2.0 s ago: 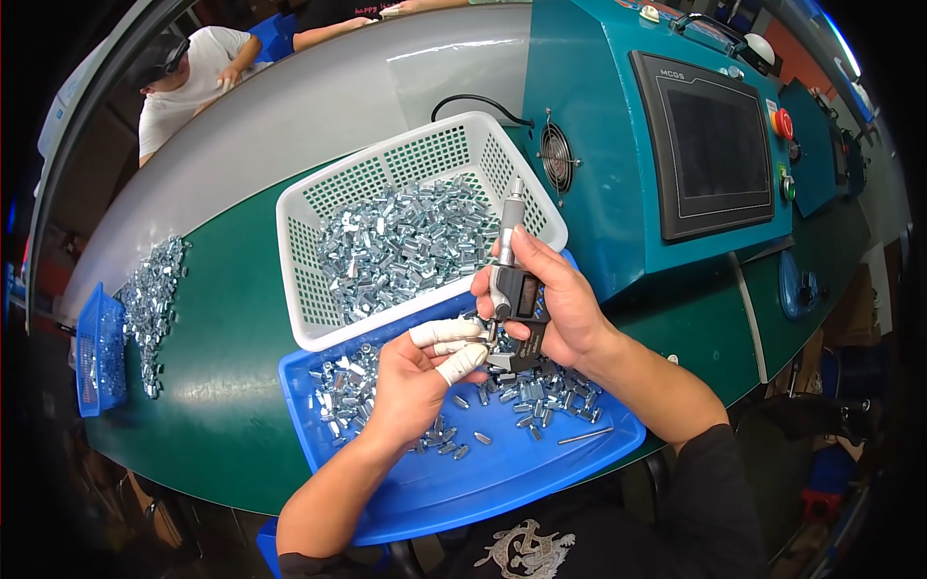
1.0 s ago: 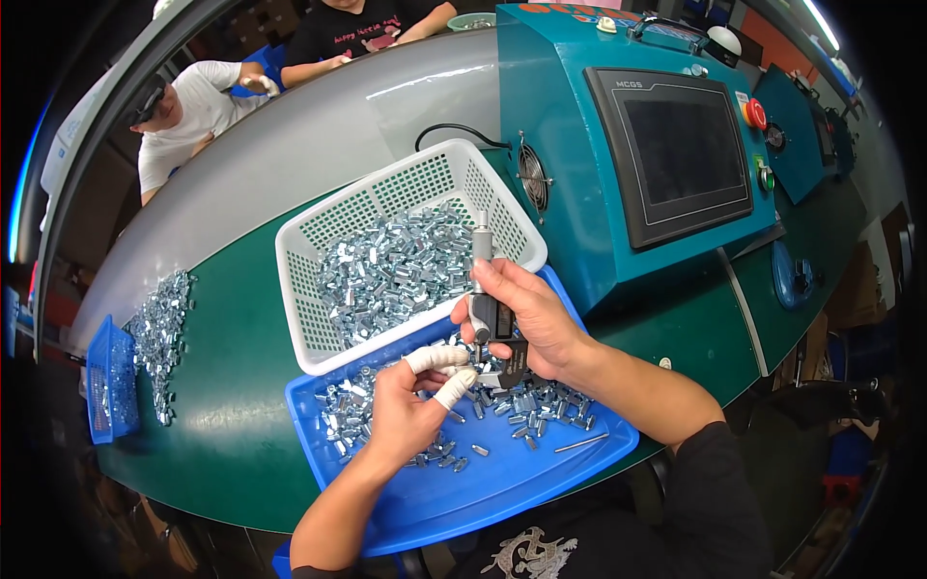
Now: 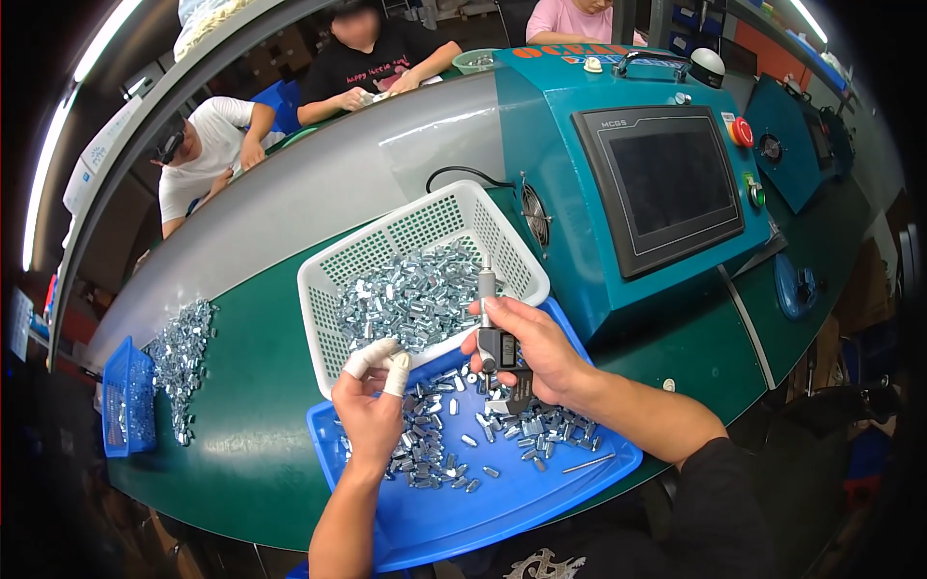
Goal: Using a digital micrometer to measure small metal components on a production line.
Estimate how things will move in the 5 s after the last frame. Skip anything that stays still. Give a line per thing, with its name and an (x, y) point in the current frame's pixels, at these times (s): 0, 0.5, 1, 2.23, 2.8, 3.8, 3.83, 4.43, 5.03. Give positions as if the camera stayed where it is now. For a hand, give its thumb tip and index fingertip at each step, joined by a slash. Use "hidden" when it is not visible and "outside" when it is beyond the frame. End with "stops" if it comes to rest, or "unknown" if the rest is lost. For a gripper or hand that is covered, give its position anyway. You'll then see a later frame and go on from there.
digital micrometer: (495, 343) (498, 342) (502, 341) (473, 332) (477, 335) (478, 346) (477, 345) (477, 342) (490, 336)
left hand: (402, 358)/(393, 344) (395, 363)/(374, 337) (477, 452)/(464, 437) (441, 390)/(445, 370) (447, 397)/(452, 377) (454, 396)/(457, 385) (441, 384)/(440, 371) (477, 421)/(464, 411) (480, 409)/(478, 406)
right hand: (494, 300)/(472, 312) (499, 298)/(477, 310) (500, 296)/(480, 312) (494, 260)/(447, 288) (490, 272)/(447, 298) (479, 291)/(453, 316) (478, 290)/(452, 313) (482, 283)/(451, 309) (498, 275)/(461, 301)

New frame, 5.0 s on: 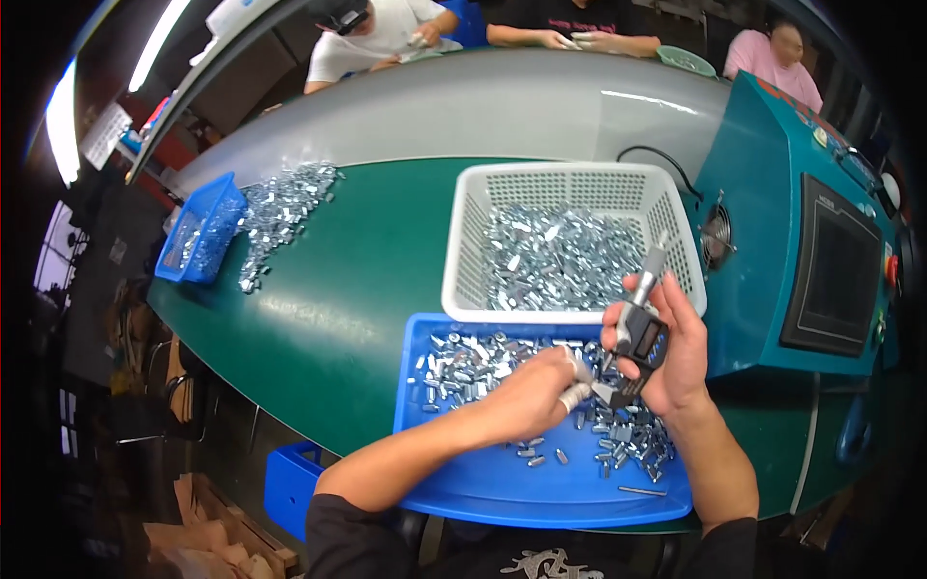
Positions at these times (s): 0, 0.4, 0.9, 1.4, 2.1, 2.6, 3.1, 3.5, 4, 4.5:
small silver metal pin: hidden (579, 354) (587, 371) (587, 367) (588, 370) (586, 371) (587, 373) hidden hidden hidden
left hand: (582, 391)/(579, 387) (570, 353)/(582, 352) (573, 373)/(582, 355) (574, 372)/(583, 352) (575, 373)/(584, 352) (576, 371)/(584, 352) (578, 376)/(582, 363) (569, 358)/(568, 334) (579, 380)/(578, 377) (572, 384)/(565, 370)
right hand: (673, 272)/(627, 280) (674, 266)/(627, 276) (666, 270)/(612, 276) (656, 272)/(622, 286) (659, 273)/(622, 281) (659, 272)/(625, 283) (657, 282)/(616, 291) (662, 273)/(623, 277) (673, 267)/(643, 273) (667, 272)/(627, 277)

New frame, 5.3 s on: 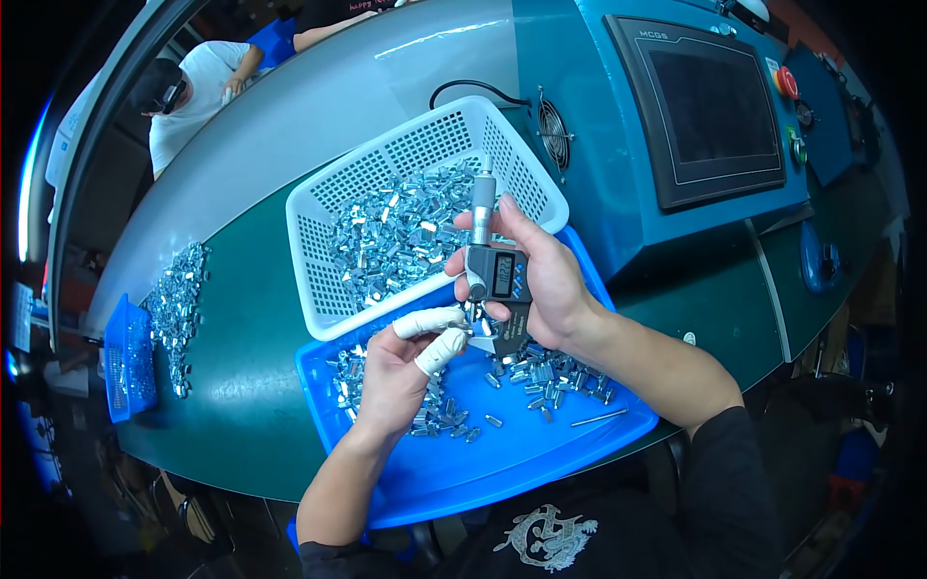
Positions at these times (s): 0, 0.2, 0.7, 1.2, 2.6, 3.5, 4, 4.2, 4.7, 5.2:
digital micrometer: (490, 268) (491, 269) (490, 270) (493, 273) (508, 262) (511, 261) (504, 266) (502, 264) (502, 266) (496, 270)
left hand: (459, 338)/(461, 316) (459, 339)/(460, 315) (459, 338)/(460, 315) (470, 341)/(465, 323) (476, 349)/(463, 331) (466, 329)/(473, 305) stops
right hand: (514, 196)/(460, 223) (510, 201)/(460, 224) (500, 202)/(470, 229) (498, 209)/(466, 237) (511, 193)/(478, 214) (523, 191)/(482, 211) (521, 197)/(472, 217) (517, 199)/(474, 215) (516, 196)/(482, 221) (504, 202)/(472, 229)

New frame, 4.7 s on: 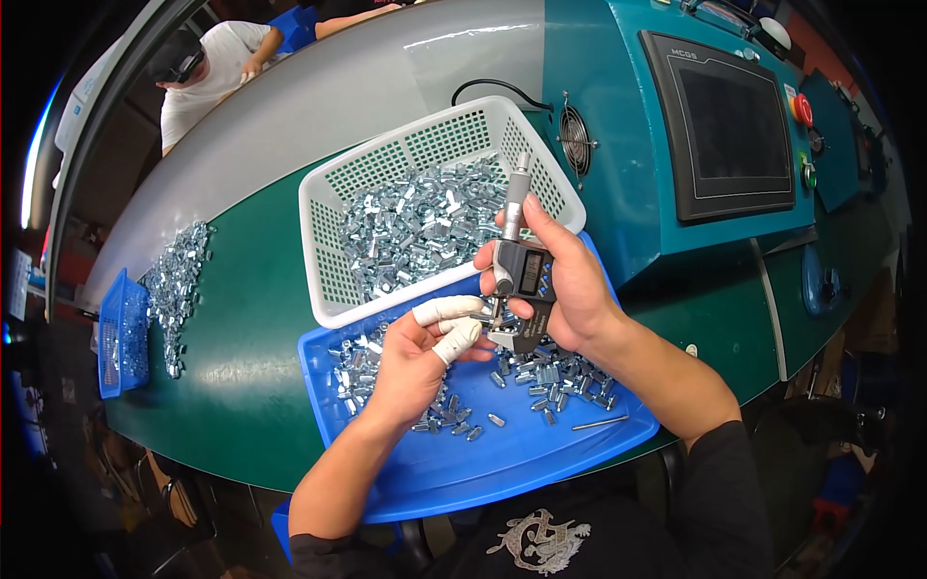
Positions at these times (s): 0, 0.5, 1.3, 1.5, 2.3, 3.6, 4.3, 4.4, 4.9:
left hand: (474, 327)/(481, 304) (474, 328)/(477, 311) (463, 344)/(459, 328) (480, 339)/(474, 326) (479, 333)/(482, 312) (445, 293)/(431, 261) (471, 345)/(466, 328) (471, 349)/(467, 332) (478, 334)/(475, 314)

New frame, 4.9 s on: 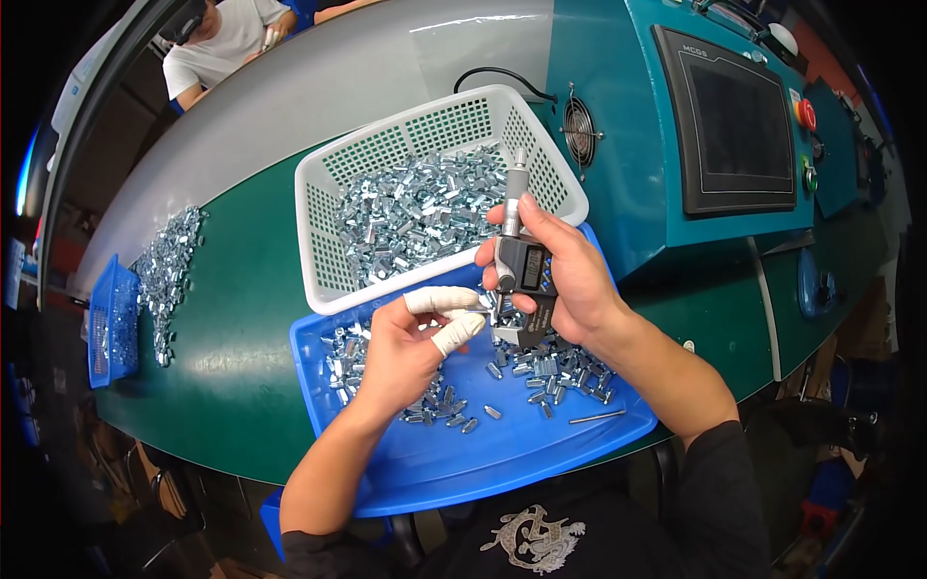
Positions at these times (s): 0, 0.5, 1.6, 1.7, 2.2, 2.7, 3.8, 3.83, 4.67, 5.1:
digital micrometer: (519, 262) (516, 260) (531, 248) (532, 248) (526, 250) (520, 257) (518, 257) (517, 259) (532, 252) (525, 256)
left hand: (477, 322)/(475, 301) (482, 323)/(484, 304) (460, 289)/(439, 243) (467, 314)/(465, 286) (465, 331)/(465, 310) (478, 325)/(477, 298) (477, 326)/(477, 299) (476, 326)/(477, 299) (482, 318)/(484, 298) (468, 323)/(471, 294)
right hand: (535, 193)/(495, 216) (537, 191)/(493, 212) (556, 182)/(510, 203) (559, 181)/(511, 201) (551, 183)/(503, 204) (551, 186)/(500, 201) (537, 189)/(502, 212) (536, 190)/(502, 213) (557, 185)/(512, 202) (545, 192)/(505, 209)

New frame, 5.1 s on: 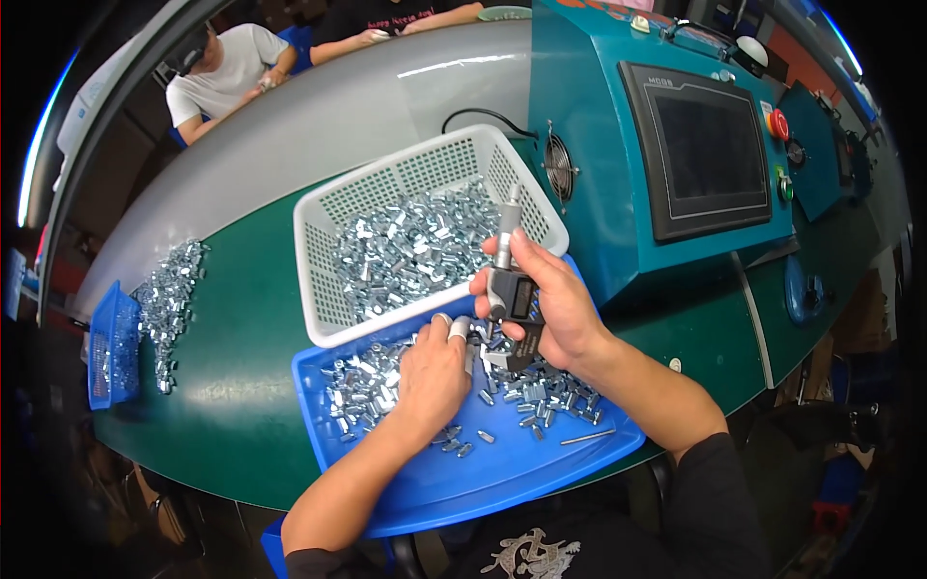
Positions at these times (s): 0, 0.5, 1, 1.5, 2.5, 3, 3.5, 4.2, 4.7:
digital micrometer: (508, 291) (507, 286) (511, 283) (514, 280) (482, 276) (484, 282) (477, 283) (497, 282) (490, 286)
small silver metal pin: hidden hidden hidden (477, 347) (460, 333) (460, 335) (458, 334) hidden hidden
left hand: (460, 355)/(462, 328) (465, 367)/(448, 352) (462, 374)/(450, 362) (468, 360)/(464, 341) (448, 339)/(449, 314) (450, 341)/(454, 316) (453, 338)/(455, 323) (475, 378)/(461, 360) (472, 381)/(459, 368)

